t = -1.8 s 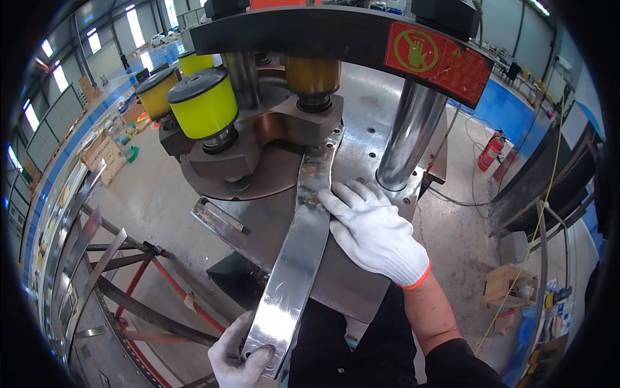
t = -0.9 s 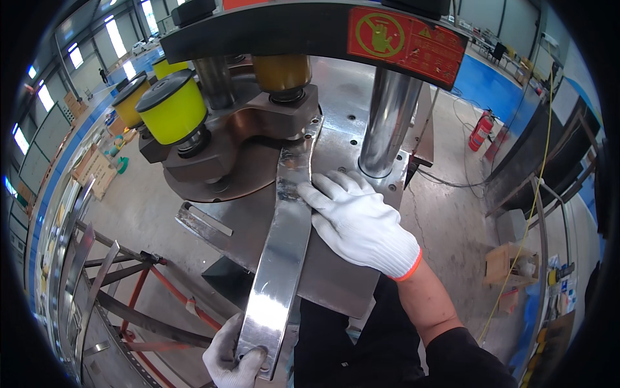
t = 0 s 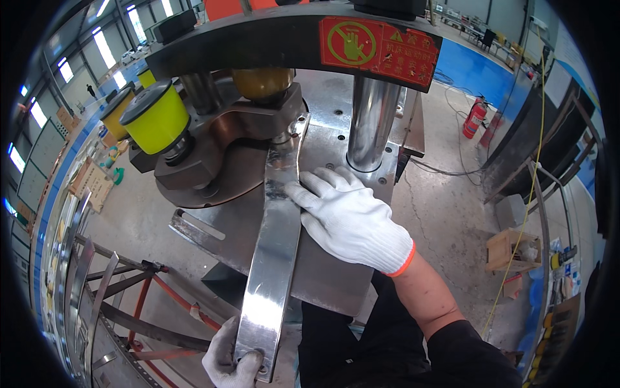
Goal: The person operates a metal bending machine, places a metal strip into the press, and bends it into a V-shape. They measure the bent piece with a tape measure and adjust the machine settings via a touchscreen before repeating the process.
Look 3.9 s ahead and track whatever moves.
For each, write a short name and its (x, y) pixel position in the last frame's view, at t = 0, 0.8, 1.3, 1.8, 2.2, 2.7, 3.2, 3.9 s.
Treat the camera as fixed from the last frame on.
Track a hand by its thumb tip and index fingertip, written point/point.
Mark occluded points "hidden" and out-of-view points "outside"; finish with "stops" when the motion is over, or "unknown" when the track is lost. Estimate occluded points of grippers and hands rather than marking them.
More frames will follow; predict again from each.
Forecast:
left hand: (259, 350)/(233, 318) (255, 349)/(248, 321) (252, 349)/(238, 324) (249, 356)/(240, 329) (245, 351)/(238, 329) (241, 347)/(238, 323) (244, 343)/(236, 323) (245, 343)/(237, 320)
right hand: (312, 214)/(300, 184) (311, 214)/(298, 185) (310, 213)/(300, 184) (303, 217)/(290, 187) stops

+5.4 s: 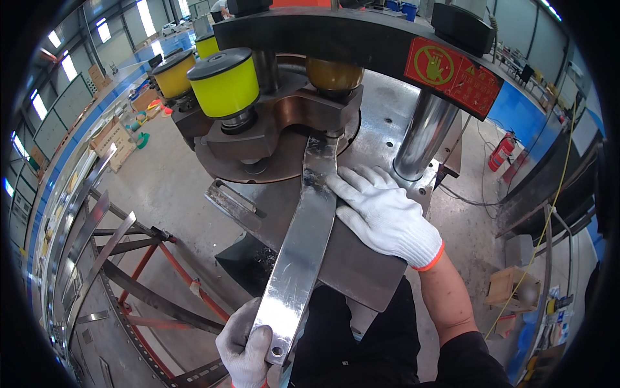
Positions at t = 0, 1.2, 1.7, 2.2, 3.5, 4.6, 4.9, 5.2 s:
curved shiny metal strip with punched holes: (311, 225) (303, 210) (333, 234) (373, 301) (421, 84) (398, 58) stops
left hand: (264, 326)/(259, 303) (287, 337)/(239, 286) (357, 350)/(314, 333) outside (450, 127)/(429, 101) (456, 75)/(446, 67) (461, 66)/(448, 58) (453, 65)/(444, 57)
right hand: (344, 209)/(339, 176) (354, 214)/(356, 186) (486, 272)/(470, 268) (525, 259)/(514, 262) (497, 106)/(488, 111) (496, 93)/(493, 97) (487, 84)/(484, 88) (480, 75)/(476, 79)

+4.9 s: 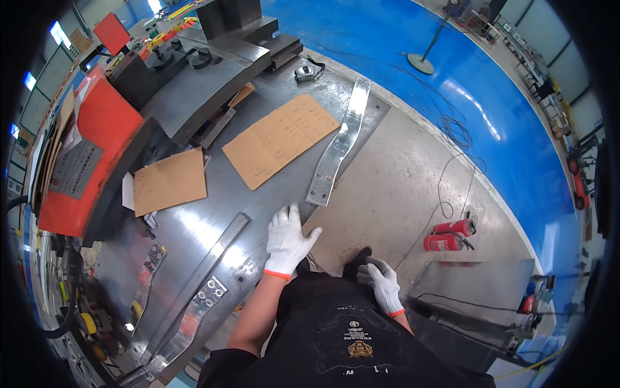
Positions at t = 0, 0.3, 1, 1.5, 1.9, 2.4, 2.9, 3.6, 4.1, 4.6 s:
bent shiny metal strip with holes at both ends: (342, 143) (352, 129) (357, 119) (354, 124) (329, 98) stops
left hand: (316, 230)/(294, 204) (326, 196)/(314, 172) (332, 185)/(314, 171) (324, 194)/(307, 180) (326, 138)/(296, 146) (299, 116)/(280, 129) (202, 67)/(178, 83) (204, 59)/(185, 69) outside outside
right hand: (371, 265)/(368, 260) (397, 212)/(391, 209) (382, 98)/(370, 79) (375, 95)/(360, 82) (383, 100)/(365, 91) (379, 71)/(368, 67) (320, 34)/(314, 35) (264, 24)/(259, 28) (228, 21)/(225, 26) (193, 29)/(184, 35)

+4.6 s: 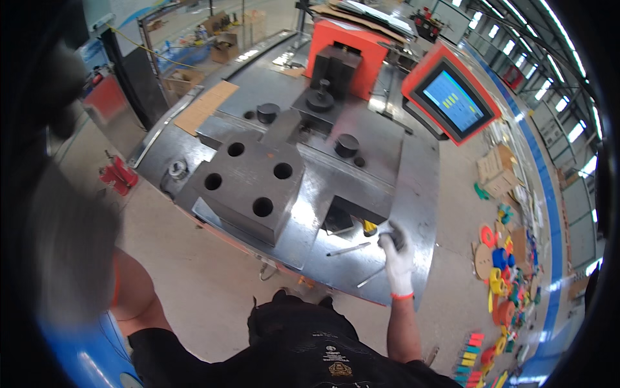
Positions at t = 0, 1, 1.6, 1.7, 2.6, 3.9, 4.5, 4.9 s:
dark steel pin with round head: (268, 113) (272, 111) (177, 75) (263, 184) (492, 287) (474, 176) (472, 173) (462, 182)
dark steel pin with round head: (347, 145) (418, 130) (412, 298) (420, 307) (466, 307) (473, 187) (475, 184) (470, 189)
red cabinet door: hidden hidden hidden hidden (470, 243) (377, 230) (392, 257) (417, 269)
left hand: (120, 130)/(82, 30) (278, 121)/(270, 111) (171, 58)/(195, 32) (199, 163)/(260, 136) (487, 297)/(496, 279) (389, 207)/(386, 212) (406, 215)/(408, 214) (442, 249)/(436, 249)
right hand: (380, 235)/(386, 220) (427, 141)/(433, 123) (437, 306)/(411, 281) (439, 313)/(425, 294) (483, 290)/(475, 286) (478, 172)/(468, 174) (474, 166)/(467, 173) (462, 173)/(457, 184)

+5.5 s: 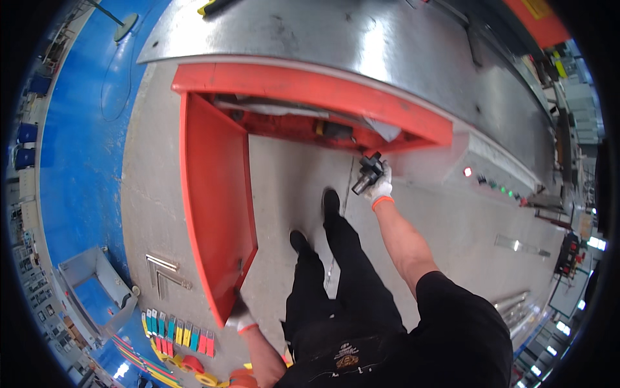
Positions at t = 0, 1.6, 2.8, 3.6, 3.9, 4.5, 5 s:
red cabinet door: (217, 199) (220, 186) stops
right hand: (387, 160)/(371, 159) (377, 234)/(374, 228) (405, 69)/(410, 60) (392, 74)/(399, 74) (397, 69)/(407, 66) (396, 70)/(404, 64) (404, 50)/(412, 44)

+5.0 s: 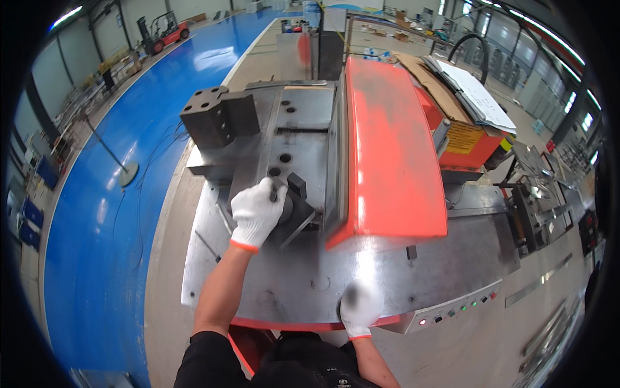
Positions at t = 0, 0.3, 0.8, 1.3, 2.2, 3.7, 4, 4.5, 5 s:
dark steel bending die block with post: (288, 211) (288, 334) outside (311, 352) hidden hidden hidden hidden hidden
red cabinet door: (244, 349) (244, 349) (244, 349) (244, 349) (244, 349) (303, 326) (302, 319) (292, 336) (304, 318)
left hand: (283, 188)/(269, 195) (281, 312)/(269, 327) (318, 382)/outside (302, 344)/(299, 347) (296, 303)/(290, 303) (364, 331)/(346, 330) (357, 321)/(344, 315) (355, 319)/(347, 318) (295, 353)/(287, 354)
right hand: (350, 292)/(354, 286) (340, 295)/(343, 289) (340, 291)/(340, 284) (344, 289)/(345, 283) (360, 286)/(360, 280) (438, 365)/(433, 366) (441, 373)/(435, 375) outside (400, 386)/(392, 387)

